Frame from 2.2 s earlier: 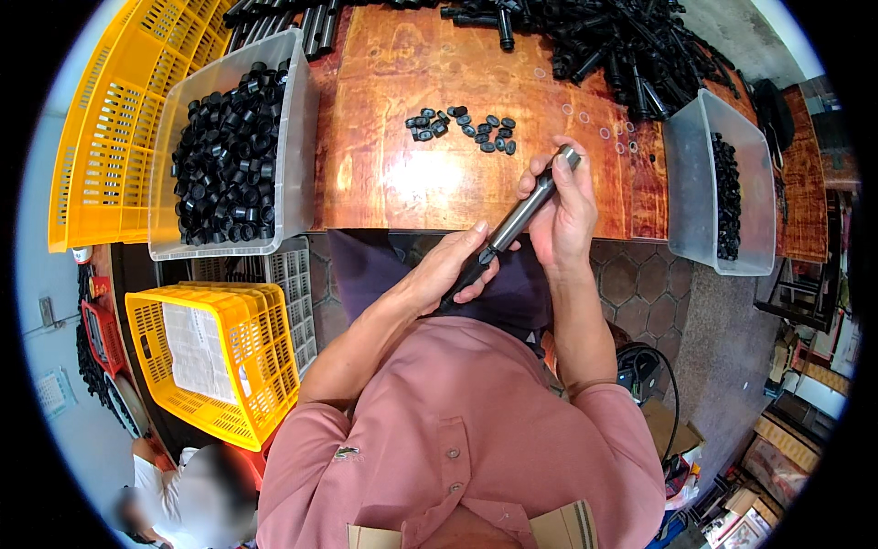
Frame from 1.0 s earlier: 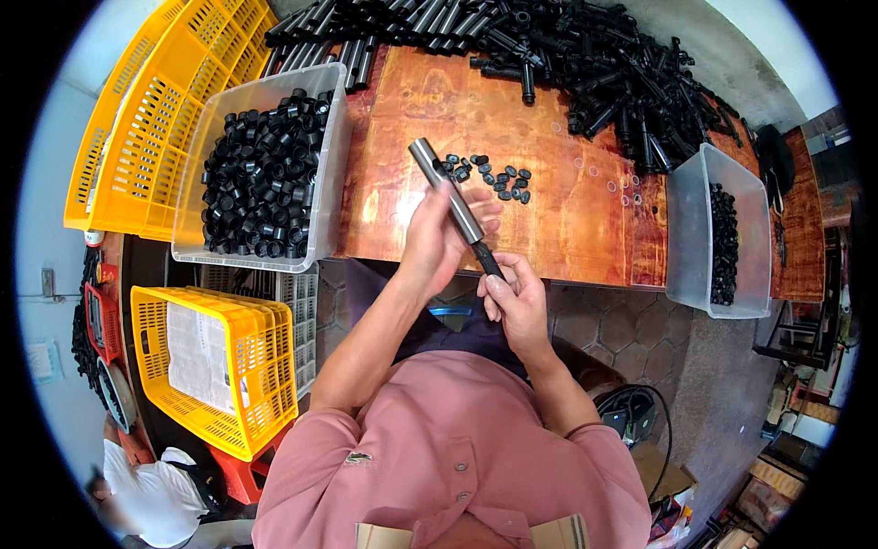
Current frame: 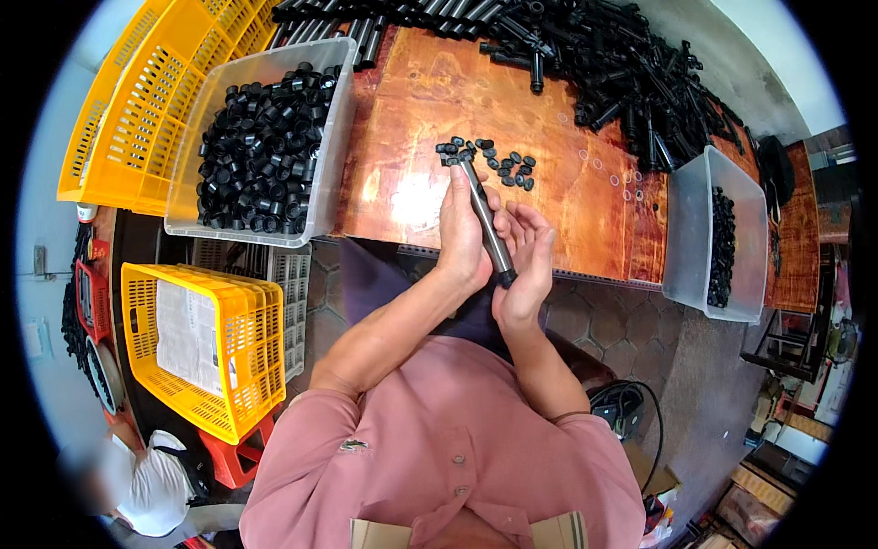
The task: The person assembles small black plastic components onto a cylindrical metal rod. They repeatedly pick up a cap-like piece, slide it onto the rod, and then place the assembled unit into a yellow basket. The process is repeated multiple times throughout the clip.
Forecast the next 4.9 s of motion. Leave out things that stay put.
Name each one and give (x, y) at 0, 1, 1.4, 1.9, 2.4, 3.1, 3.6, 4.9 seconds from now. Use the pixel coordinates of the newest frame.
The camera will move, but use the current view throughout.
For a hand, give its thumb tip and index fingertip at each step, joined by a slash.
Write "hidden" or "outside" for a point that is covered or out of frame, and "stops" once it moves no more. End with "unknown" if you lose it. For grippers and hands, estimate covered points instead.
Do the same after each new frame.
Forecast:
gray metal tube with side hole: (486, 217) (466, 192) (464, 192) (463, 193) (464, 195) (464, 199) (461, 210) (477, 221)
long black plastic insert: (506, 277) (511, 243) (510, 244) (509, 245) (508, 246) (506, 251) (500, 268) (515, 276)
left hand: (448, 168)/(478, 177) (444, 152)/(449, 156) (439, 153)/(449, 148) (442, 155)/(446, 152) (443, 155)/(449, 153) (440, 160)/(449, 152) (421, 161)/(451, 151) (471, 167)/(475, 188)
right hand: (557, 232)/(526, 207) (512, 252)/(522, 238) (508, 255)/(523, 243) (507, 254)/(523, 245) (504, 255)/(521, 244) (500, 260)/(520, 250) (492, 273)/(516, 258) (590, 224)/(550, 188)

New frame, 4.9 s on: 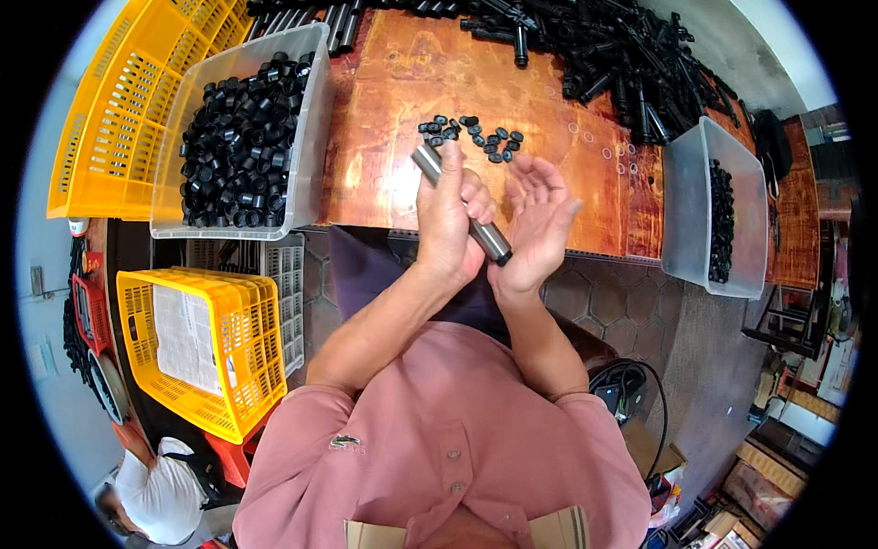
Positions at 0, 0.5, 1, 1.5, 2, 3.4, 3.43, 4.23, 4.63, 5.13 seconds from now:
gray metal tube with side hole: (461, 203) (456, 199) (473, 211) (472, 214) (484, 216) (521, 191) (521, 191) (500, 219) (474, 244) (472, 246)
round black end cap: hidden hidden hidden hidden hidden hidden hidden (380, 224) (438, 205) (439, 210)
left hand: (451, 147)/(458, 169) (412, 150)/(455, 147) (423, 160)/(462, 153) (441, 169)/(469, 166) (486, 222)/(491, 191) (317, 128)/(312, 121) (318, 127)/(312, 121) (387, 225)/(377, 187) (412, 198)/(447, 193) (410, 195)/(457, 195)
right hand: (580, 201)/(536, 164) (522, 207)/(503, 193) (474, 250)/(493, 222) (463, 258)/(485, 227) (468, 250)/(481, 237) (518, 212)/(523, 209) (517, 212)/(523, 208) (501, 248)/(501, 229) (479, 276)/(483, 250) (480, 278)/(480, 254)

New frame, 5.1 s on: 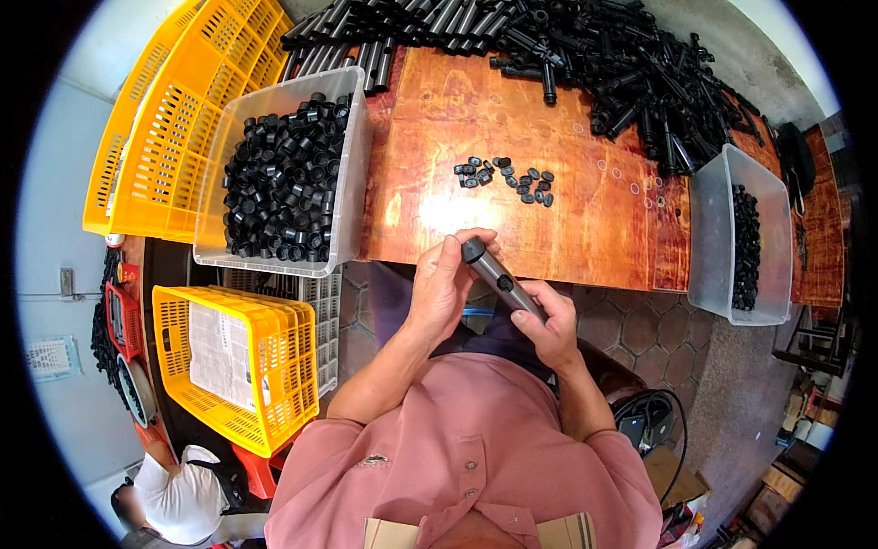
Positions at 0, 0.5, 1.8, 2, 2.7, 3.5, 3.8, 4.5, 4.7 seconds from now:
gray metal tube with side hole: (505, 283) (509, 288) (501, 292) (503, 293) (498, 318) (448, 239) (449, 231) (463, 234) (466, 237)
round black end cap: (473, 250) (478, 255) (473, 258) (474, 258) (453, 222) (435, 193) (436, 187) hidden hidden
small black oval button: (527, 199) (527, 199) (527, 199) (527, 199) (527, 199) (527, 199) (519, 204) (502, 215) (502, 215)
left hand: (446, 236)/(490, 234) (460, 247)/(500, 236) (466, 244)/(505, 262) (469, 240)/(509, 276) (468, 262)/(487, 311) (433, 211)/(461, 210) (432, 209)/(458, 203) (451, 214)/(470, 208) (456, 215)/(476, 211)
right hand: (512, 313)/(513, 289) (508, 318)/(516, 291) (500, 315)/(512, 296) (499, 311)/(516, 291) (493, 336)/(504, 322) (535, 230)/(539, 221) (518, 192)/(523, 182) (517, 218)/(522, 210) (516, 220)/(523, 211)

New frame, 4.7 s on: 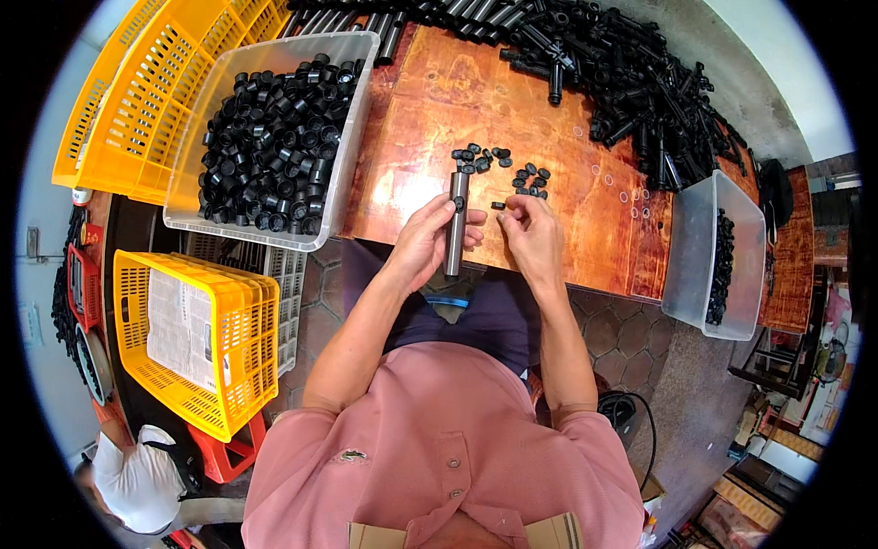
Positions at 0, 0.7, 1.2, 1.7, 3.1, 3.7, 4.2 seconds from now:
gray metal tube with side hole: (456, 224) (459, 224) (459, 223) (463, 227) (465, 231) (478, 228) (473, 235)
small black oval button: (498, 206) (512, 207) (509, 212) (507, 214) (475, 213) (473, 217) hidden
left hand: (449, 200)/(468, 198) (455, 201)/(469, 197) (455, 202)/(469, 196) (460, 204)/(476, 198) (469, 213)/(482, 201) (483, 214)/(498, 201) (486, 212)/(500, 213)
right hand: (507, 212)/(514, 204) (516, 217)/(523, 206) (510, 218)/(519, 211) (509, 221)/(515, 205) (482, 225)/(488, 209) (494, 219)/(497, 204) (493, 224)/(491, 208)

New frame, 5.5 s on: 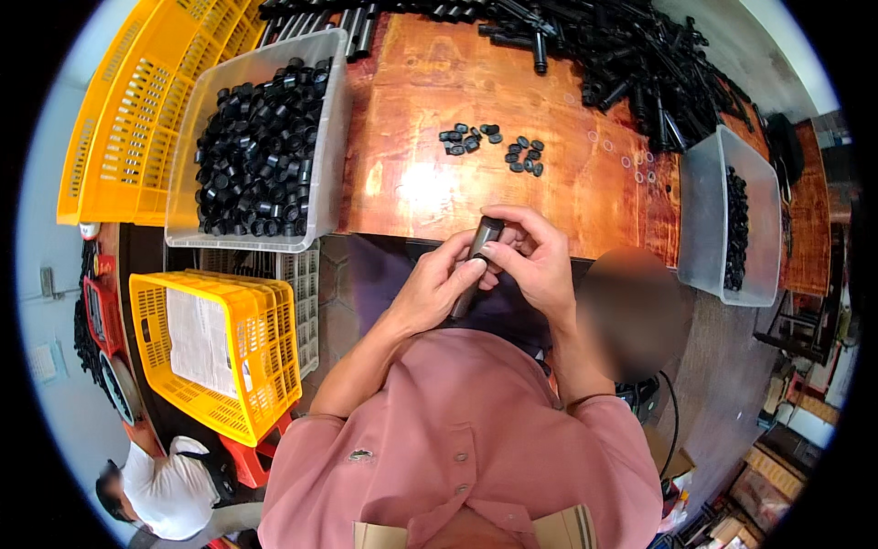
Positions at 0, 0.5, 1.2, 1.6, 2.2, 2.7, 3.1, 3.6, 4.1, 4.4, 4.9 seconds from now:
round black end cap: (491, 221) (485, 227) (497, 238) (503, 233) (502, 232) (497, 242) (499, 244) (483, 230) (455, 239) (455, 242) (449, 248)
left hand: (485, 261)/(494, 238) (480, 264)/(488, 252) (487, 265)/(498, 257) (493, 270)/(502, 253) (494, 274)/(500, 247) (486, 270)/(495, 255) (490, 270)/(500, 262) (487, 260)/(495, 246) (479, 278)/(476, 245) (478, 275)/(473, 239) (470, 273)/(468, 244)
right hand: (488, 246)/(487, 213) (486, 243)/(481, 225) (495, 247)/(497, 231) (499, 259)/(500, 229) (498, 268)/(498, 227) (496, 269)/(495, 234) (497, 270)/(498, 241) (486, 276)/(500, 237) (481, 280)/(487, 264) stops

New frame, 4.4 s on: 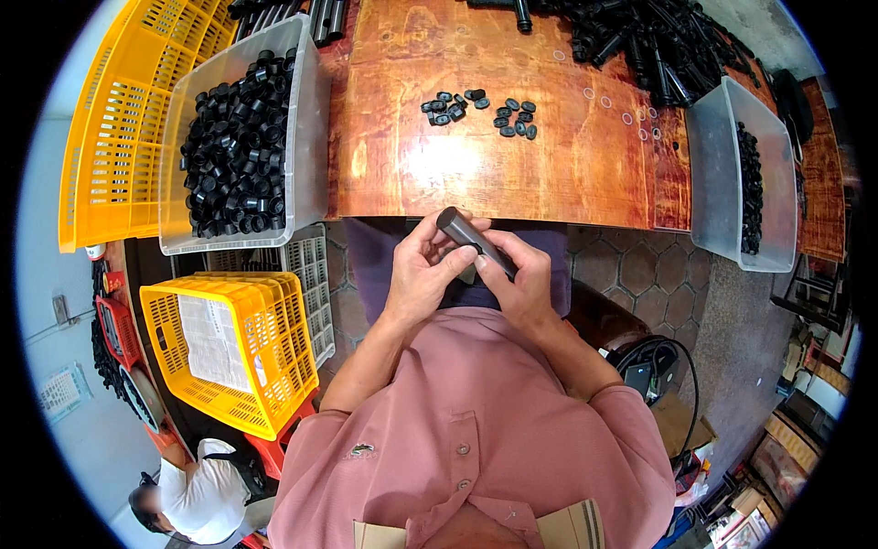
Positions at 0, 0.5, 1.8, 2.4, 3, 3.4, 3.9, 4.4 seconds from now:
gray metal tube with side hole: (477, 244) (475, 248) (470, 247) (462, 311) (464, 308) (466, 278) (448, 254) (456, 259)
round black end cap: (447, 217) (441, 224) (435, 226) hidden hidden (439, 259) (415, 219) (445, 239)
small black oval button: (471, 250) hidden hidden hidden hidden (462, 281) (436, 244) hidden
left hand: (473, 250)/(466, 213) (466, 249)/(462, 218) (464, 250)/(452, 219) (458, 320)/(452, 304) (461, 312)/(454, 297) (451, 275)/(449, 258) (418, 231)/(429, 218) (460, 269)/(447, 221)
right hand: (478, 259)/(482, 237) (475, 262)/(478, 239) (475, 263)/(476, 242) (478, 318)/(478, 305) (475, 314)/(480, 302) (478, 299)/(467, 275) (480, 279)/(462, 258) (477, 287)/(460, 262)

